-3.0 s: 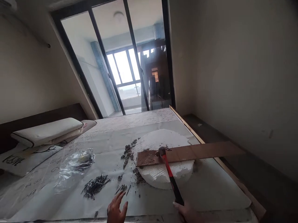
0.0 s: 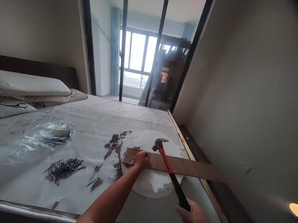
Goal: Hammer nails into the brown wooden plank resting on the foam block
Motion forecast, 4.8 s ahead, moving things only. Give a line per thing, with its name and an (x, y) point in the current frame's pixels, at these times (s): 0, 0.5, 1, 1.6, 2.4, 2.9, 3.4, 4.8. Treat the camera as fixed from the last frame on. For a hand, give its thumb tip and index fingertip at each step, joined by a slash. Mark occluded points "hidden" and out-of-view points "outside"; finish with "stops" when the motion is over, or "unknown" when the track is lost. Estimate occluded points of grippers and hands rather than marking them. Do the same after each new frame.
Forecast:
red and black claw hammer: hidden (167, 167) (166, 164) (166, 165) (166, 182) (170, 196) hidden (177, 176)
thin metal nail: hidden hidden hidden hidden hidden hidden (96, 177) (153, 151)
left hand: (150, 156)/(149, 158) (149, 157)/(149, 158) (149, 157)/(149, 159) (146, 157)/(148, 158) (129, 171)/(129, 175) (91, 186)/(92, 188) (90, 184)/(97, 181) (156, 151)/(152, 155)

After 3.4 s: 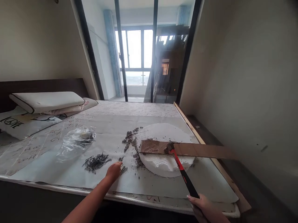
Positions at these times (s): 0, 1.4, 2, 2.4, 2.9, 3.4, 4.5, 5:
red and black claw hammer: hidden (187, 156) (187, 156) (188, 156) (188, 157) (187, 156) (179, 145) (177, 154)
thin metal nail: (122, 164) (164, 139) (164, 140) (164, 140) (165, 142) (164, 143) stops
left hand: (118, 169)/(123, 167) (167, 138)/(164, 142) (166, 139)/(163, 144) (165, 139)/(163, 144) (166, 140)/(164, 145) (166, 142)/(165, 147) (165, 144)/(165, 147) (164, 145)/(165, 148)

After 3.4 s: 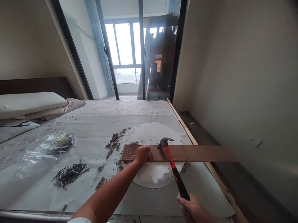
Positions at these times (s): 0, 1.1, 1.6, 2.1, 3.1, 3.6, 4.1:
red and black claw hammer: (173, 166) (161, 156) (160, 167) (160, 167) (164, 175) (164, 180) (162, 178)
left hand: (151, 148)/(150, 154) (150, 151)/(151, 154) (149, 152)/(151, 155) (140, 147)/(143, 148) (144, 157)/(147, 159) (98, 190)/(101, 193) (104, 180)/(107, 181)
right hand: (176, 195)/(179, 201) (163, 192)/(175, 198) (166, 201)/(177, 203) (164, 201)/(175, 204) (166, 211)/(177, 216) (164, 217)/outside (162, 211)/(169, 216)

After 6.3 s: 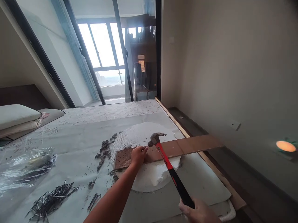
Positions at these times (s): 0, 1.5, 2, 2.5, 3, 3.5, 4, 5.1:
red and black claw hammer: (169, 167) (159, 168) (160, 172) (161, 175) (162, 178) (172, 167) (178, 169) (167, 165)
thin metal nail: hidden hidden hidden hidden hidden (121, 161) (145, 150) (149, 151)
left hand: (147, 148)/(147, 151) (146, 154)/(147, 154) (138, 149)/(141, 150) (102, 215)/(107, 213) (89, 210)/(94, 210) (125, 163)/(126, 165) (147, 149)/(148, 151) (149, 151)/(150, 154)
right hand: (177, 202)/(182, 209) (169, 201)/(181, 203) unknown

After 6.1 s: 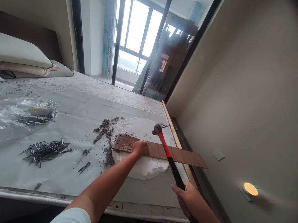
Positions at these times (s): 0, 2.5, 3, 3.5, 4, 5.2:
red and black claw hammer: (169, 155) hidden (167, 174) (169, 174) (169, 174) (165, 162)
thin metal nail: hidden (112, 150) (150, 140) (149, 142) (149, 144) (148, 146)
left hand: (148, 146)/(147, 149) (115, 150)/(111, 153) (152, 141)/(148, 145) (151, 143)/(149, 145) (151, 144)/(150, 146) (149, 147)/(148, 150)

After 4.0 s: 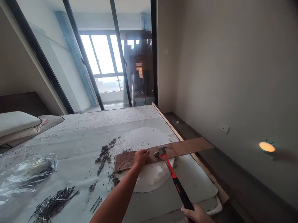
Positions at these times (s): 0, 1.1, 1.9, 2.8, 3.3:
red and black claw hammer: (173, 175) (160, 166) (162, 164) (165, 174) (166, 178)
left hand: (149, 152)/(149, 153) (149, 155)/(149, 158) (146, 155)/(148, 152) (139, 183)/(144, 181) (92, 213)/(94, 215)
right hand: (179, 207)/(184, 214) (169, 193)/(177, 198) (171, 194)/(179, 199) unknown

